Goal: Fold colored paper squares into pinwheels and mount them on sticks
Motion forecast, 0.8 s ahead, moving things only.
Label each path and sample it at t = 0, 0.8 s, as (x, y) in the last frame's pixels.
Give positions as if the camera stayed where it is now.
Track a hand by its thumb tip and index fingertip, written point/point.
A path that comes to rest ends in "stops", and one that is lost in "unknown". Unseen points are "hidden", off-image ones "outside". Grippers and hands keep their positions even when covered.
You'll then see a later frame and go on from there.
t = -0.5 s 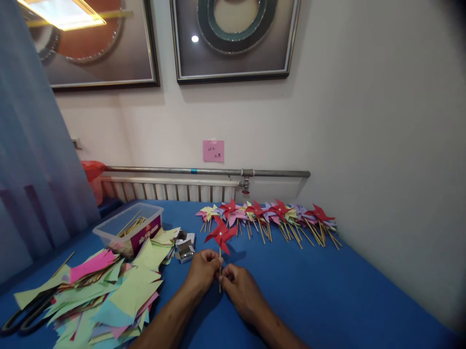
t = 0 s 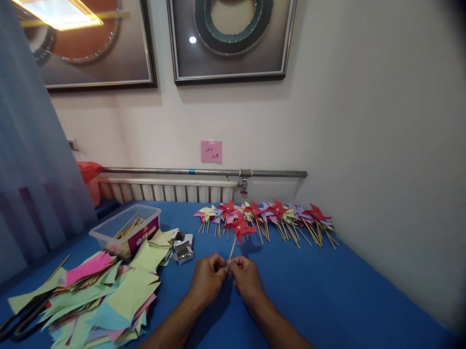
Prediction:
red paper pinwheel on a stick: (240, 230) (230, 219)
left hand: (224, 269)/(225, 271) (213, 254)/(218, 255)

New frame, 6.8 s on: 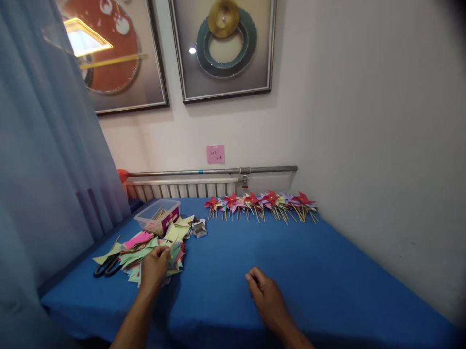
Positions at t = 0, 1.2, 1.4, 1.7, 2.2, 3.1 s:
light green paper square: (168, 252) (231, 239) stops
left hand: (168, 248)/(171, 251) (228, 229)/(225, 234) (228, 229)/(223, 235) (229, 230)/(225, 235) stops
right hand: (247, 273)/(252, 287) (232, 228)/(229, 230) (233, 228)/(230, 232) (236, 227)/(238, 234) unknown

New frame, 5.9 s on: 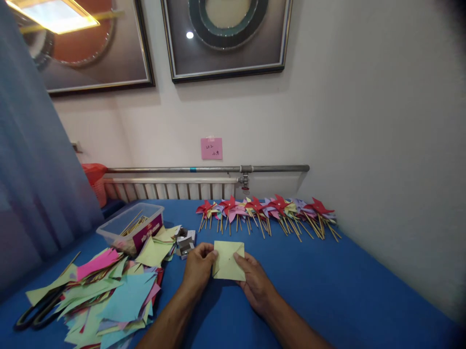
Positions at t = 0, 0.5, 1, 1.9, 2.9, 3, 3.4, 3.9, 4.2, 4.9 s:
light green paper square: (229, 260) (228, 262) (230, 264) (225, 265) (224, 271) (223, 270) (225, 272) stops
left hand: (219, 250)/(216, 252) (215, 250)/(217, 255) (221, 260)/(227, 264) (223, 260)/(216, 265) (222, 266)/(224, 267) (222, 267)/(226, 267) (224, 267)/(227, 264) (223, 268)/(222, 268) stops
right hand: (231, 251)/(228, 250) (228, 255)/(226, 254) (229, 253)/(225, 253) (224, 260)/(224, 258) (230, 251)/(229, 253) (232, 249)/(230, 253) (230, 251)/(229, 259) (224, 260)/(228, 256) (226, 255)/(228, 261) (224, 258)/(228, 262)

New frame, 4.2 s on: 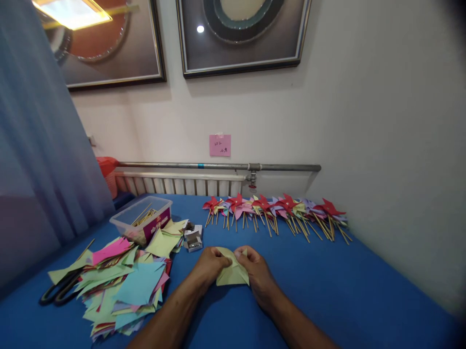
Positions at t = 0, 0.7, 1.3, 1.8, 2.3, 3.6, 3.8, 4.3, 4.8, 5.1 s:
light green paper square: (232, 268) (233, 268) (233, 267) (233, 267) (229, 258) (225, 256) (224, 256) (226, 259) (229, 264) (230, 263)
left hand: (232, 262)/(232, 263) (233, 262)/(231, 264) (235, 259)/(229, 262) (239, 258)/(230, 261) (228, 252)/(223, 255) (227, 250)/(221, 252) (225, 249)/(219, 251) (228, 252)/(223, 254) (235, 255)/(229, 258) (235, 255)/(229, 258)
right hand: (234, 251)/(236, 256) (232, 253)/(236, 257) (233, 252)/(237, 256) (235, 252)/(238, 255) (236, 251)/(237, 236) (236, 251)/(234, 260) (236, 256)/(230, 252) (235, 253)/(233, 255) (231, 256)/(232, 255) (231, 254)/(232, 242)

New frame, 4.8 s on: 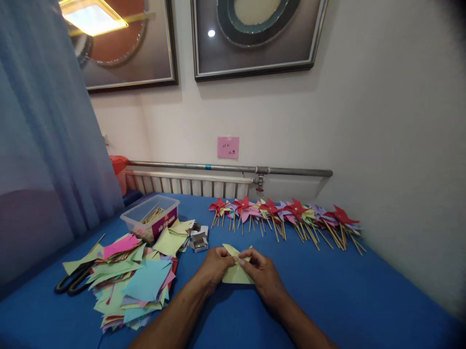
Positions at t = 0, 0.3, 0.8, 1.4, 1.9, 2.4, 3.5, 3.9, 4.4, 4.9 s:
light green paper square: (235, 267) (236, 266) (238, 266) (241, 267) (251, 261) (248, 259) (246, 259) stops
left hand: (241, 258)/(235, 261) (242, 258)/(235, 261) (243, 259)/(235, 262) (243, 258)/(236, 262) (235, 269)/(244, 252) (240, 264)/(245, 263) (236, 259)/(239, 264) (236, 258)/(238, 264) (235, 258)/(236, 264) (245, 259)/(237, 261)
right hand: (238, 259)/(238, 258) (237, 257)/(239, 245) (241, 258)/(242, 242) (239, 257)/(236, 257) (250, 253)/(249, 254) (243, 254)/(243, 254) (242, 253)/(241, 252) (242, 252)/(240, 252) (240, 255)/(239, 252) (238, 256)/(238, 255)

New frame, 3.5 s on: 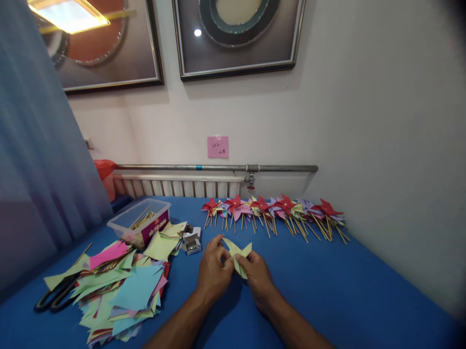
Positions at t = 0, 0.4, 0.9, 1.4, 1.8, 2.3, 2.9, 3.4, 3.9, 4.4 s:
left hand: (228, 259)/(231, 263) (228, 257)/(230, 263) (227, 257)/(228, 263) (236, 257)/(229, 260) (234, 255)/(229, 259) (193, 242)/(195, 248) (194, 244)/(193, 246) (193, 240)/(194, 241) (217, 257)/(218, 259) (208, 255)/(214, 257)

